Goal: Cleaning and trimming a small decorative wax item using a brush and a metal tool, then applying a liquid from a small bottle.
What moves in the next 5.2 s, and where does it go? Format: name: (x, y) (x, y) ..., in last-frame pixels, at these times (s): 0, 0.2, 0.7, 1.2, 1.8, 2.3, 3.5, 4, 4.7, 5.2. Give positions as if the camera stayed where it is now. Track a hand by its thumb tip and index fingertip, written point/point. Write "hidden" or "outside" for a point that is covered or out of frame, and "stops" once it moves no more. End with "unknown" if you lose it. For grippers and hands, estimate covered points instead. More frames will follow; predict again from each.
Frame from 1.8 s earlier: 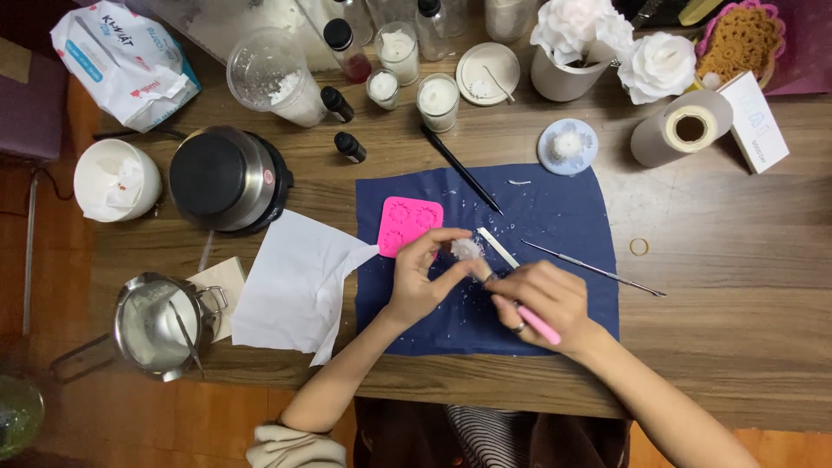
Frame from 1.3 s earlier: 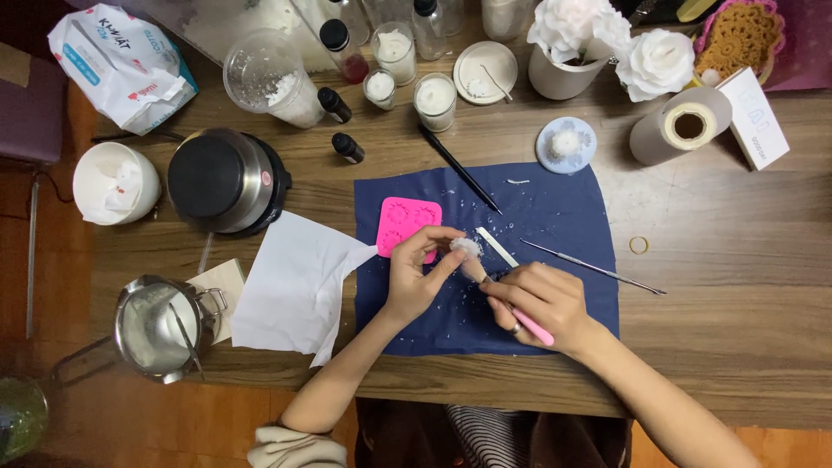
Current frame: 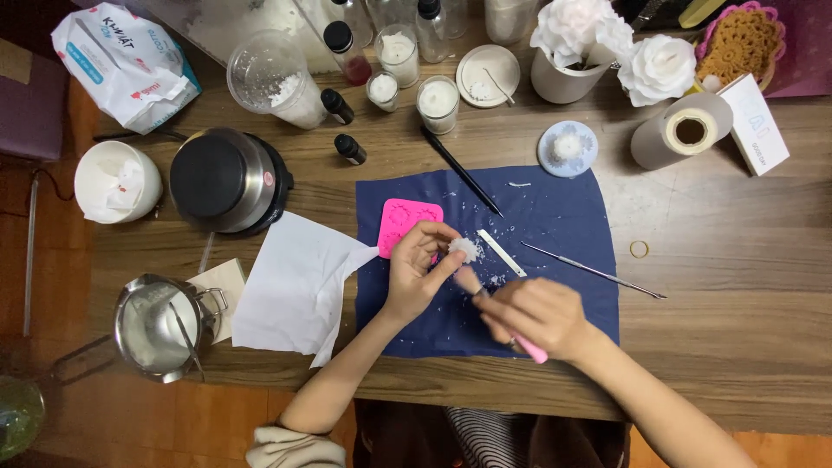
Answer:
small white wax flower: (463, 250) (465, 249) (466, 252) (459, 236) (466, 236) (472, 245) (415, 220) (414, 229) stops
pink-handled makeup brush: (501, 316) (519, 313) (520, 307) (534, 283) (522, 239) (521, 223) stops
small glass jar of white wax: (382, 91) (382, 91) (382, 91) (382, 91) (382, 91) (382, 91) (518, 246) (497, 298) hidden hidden
left hand: (463, 253)/(457, 233) (464, 252)/(465, 233) (469, 257)/(465, 241) (455, 246)/(452, 220) (459, 262)/(456, 229) (465, 276)/(464, 242) (415, 236)/(411, 209) (498, 324)/(489, 270) (434, 314)/(462, 335) (480, 325)/(499, 308)
right hand: (488, 308)/(481, 303) (507, 310)/(498, 298) (504, 300)/(498, 290) (526, 306)/(521, 267) (542, 245)/(512, 234) (379, 128)/(381, 127) (489, 272)/(537, 230) (479, 321)/(502, 283) (507, 335)/(514, 299) (506, 320)/(499, 298)

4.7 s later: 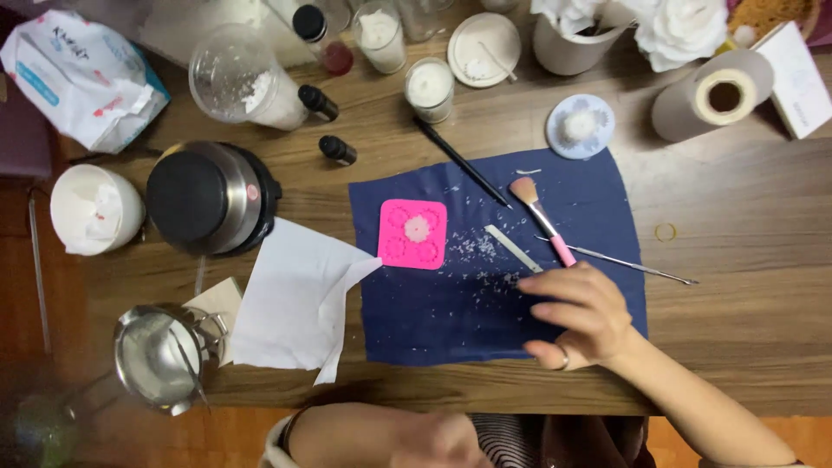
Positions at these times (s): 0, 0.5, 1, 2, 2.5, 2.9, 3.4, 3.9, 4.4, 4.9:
small glass jar of white wax: hidden hidden (470, 274) (416, 268) (425, 261) (437, 230) (449, 198) stops
small brown bottle with white label: (322, 105) (322, 105) (322, 105) (322, 105) (320, 127) (415, 285) (477, 250) (476, 275) (494, 303) (484, 276)
black bottle cap: (309, 95) (309, 95) (309, 95) (309, 95) (327, 110) (443, 271) (516, 245) (486, 278) (504, 310) (501, 278)
left hand: (446, 331)/(478, 354) (499, 345)/(517, 320) (492, 305)/(469, 266) (442, 294)/(406, 250) (442, 292)/(407, 246) (465, 264)/(448, 227) (470, 226)/(443, 182) (468, 280)/(477, 285) (500, 310)/(491, 308) (495, 304)/(480, 261)
right hand: (529, 351)/(534, 312) (528, 339)/(518, 315) (516, 286)/(518, 287) (279, 137)/(293, 102) (305, 133)/(294, 110) (433, 306)/(419, 269) (518, 295)/(512, 248) (462, 310)/(486, 273) (481, 345)/(501, 307) (493, 323)/(496, 269)

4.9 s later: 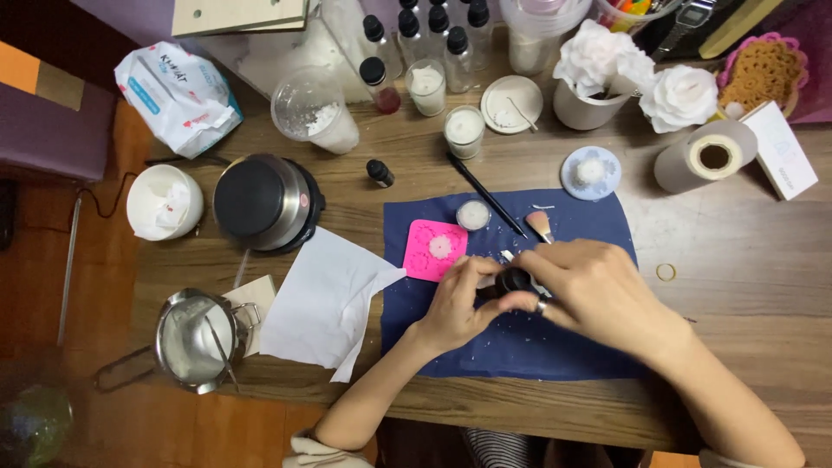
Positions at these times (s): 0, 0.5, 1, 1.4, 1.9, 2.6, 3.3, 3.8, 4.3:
small brown bottle with white label: (499, 285) (476, 275) (461, 272) (444, 279) (436, 279) (296, 233) (383, 294) (451, 347) (425, 315)
black bottle cap: (515, 279) (492, 273) (583, 245) hidden hidden hidden (531, 283) (465, 361) (423, 340)
left hand: (508, 303)/(497, 268) (490, 292)/(493, 263) (446, 284)/(475, 265) (465, 297)/(437, 269) (445, 305)/(427, 267) (295, 248)/(270, 227) (371, 315)/(368, 289) (450, 375)/(457, 337) (389, 340)/(411, 310)
right hand: (507, 308)/(512, 267) (532, 287)/(499, 267) (578, 263)/(581, 226) (577, 253)/(578, 232) (570, 255)/(578, 232) (573, 257)/(575, 236) (544, 299)/(532, 275) (507, 376)/(467, 363) (477, 341)/(425, 358)

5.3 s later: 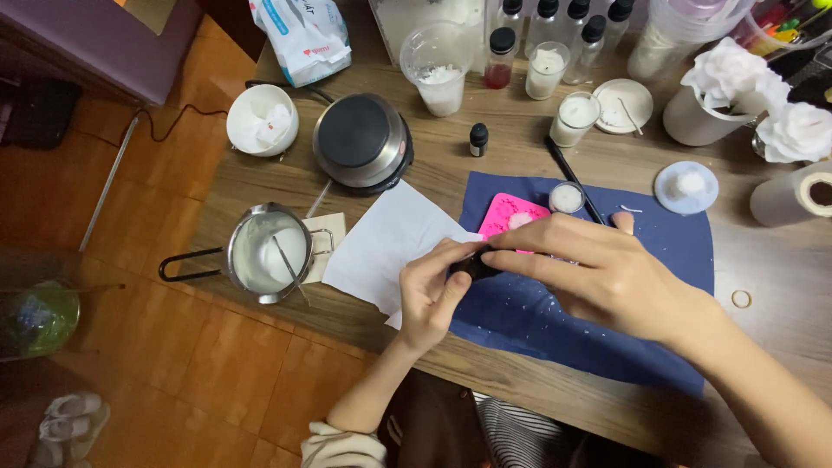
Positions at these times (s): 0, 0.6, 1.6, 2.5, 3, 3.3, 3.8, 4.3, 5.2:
small brown bottle with white label: (468, 268) (471, 240) (384, 170) (381, 121) (381, 126) (375, 131) stops
black bottle cap: (485, 261) (495, 232) (401, 156) (403, 120) (402, 124) (396, 129) stops
left hand: (468, 272)/(484, 244) (479, 251)/(478, 221) (400, 176)/(382, 156) (367, 160)/(352, 142) (383, 163)/(364, 146) (385, 163)/(354, 134) (395, 165)/(371, 130) stops
right hand: (545, 255)/(492, 252) (499, 247)/(522, 225) (396, 149)/(435, 165) (403, 111)/(409, 133) (405, 116)/(410, 136) (400, 121)/(405, 137) (396, 126)/(405, 134) stops

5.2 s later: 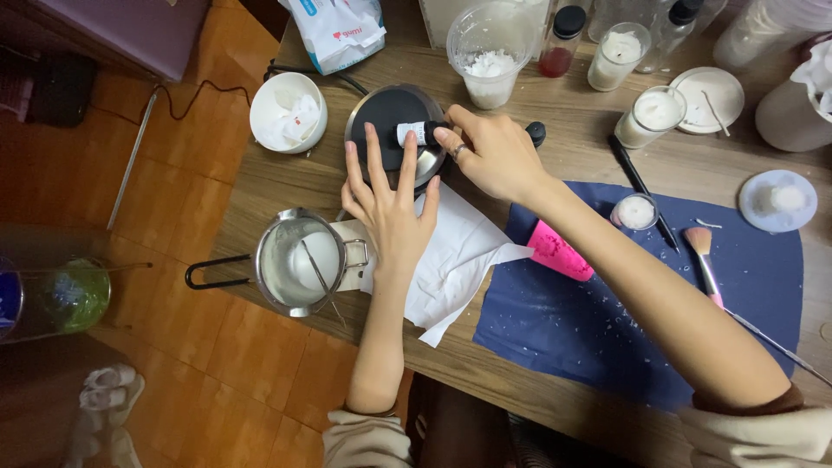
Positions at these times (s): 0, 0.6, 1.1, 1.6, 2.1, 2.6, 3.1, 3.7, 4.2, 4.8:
small brown bottle with white label: (412, 134) (484, 188) (654, 267) (680, 283) (661, 278) (620, 229) (619, 213) (632, 210) stops
black bottle cap: (435, 133) (493, 182) (653, 260) (676, 280) (658, 279) (783, 286) (779, 298) stops
thin metal sculpting tool: (767, 339) (767, 339) (767, 339) (767, 339) (767, 339) (767, 339) (777, 346) outside (671, 229) (644, 238)
left hand: (438, 173)/(414, 133) (512, 218)/(482, 174) (671, 280)/(662, 256) (675, 299)/(661, 278) (661, 299)/(652, 274) (630, 239)/(628, 211) (621, 224)/(611, 203) (637, 220)/(627, 202) (633, 219)/(621, 200) (631, 220)/(619, 200)
right hand: (441, 130)/(452, 138) (496, 161)/(526, 193) (684, 250)/(734, 287) (711, 311)/(712, 219) (752, 301)/(717, 283) (796, 296)/(803, 279) (813, 381)/(830, 383) outside (685, 275)/(674, 270) (669, 284)/(656, 277)

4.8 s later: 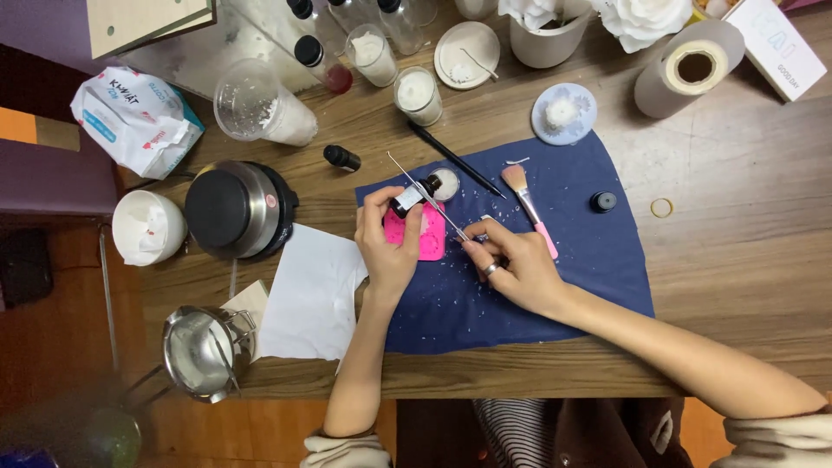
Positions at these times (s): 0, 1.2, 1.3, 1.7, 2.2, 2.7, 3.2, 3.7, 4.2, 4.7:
thin metal sculpting tool: (442, 212) (442, 214) (442, 215) (440, 216) (439, 216) (440, 220) (453, 215) (443, 219) (457, 200) (444, 217)
right hand: (469, 245)/(461, 243) (469, 249)/(455, 253) (465, 248)/(452, 254) (465, 248)/(452, 257) (467, 249)/(454, 253) (463, 250)/(453, 260) (471, 245)/(457, 251) (462, 246)/(454, 256) (476, 237)/(461, 243) (463, 244)/(461, 255)

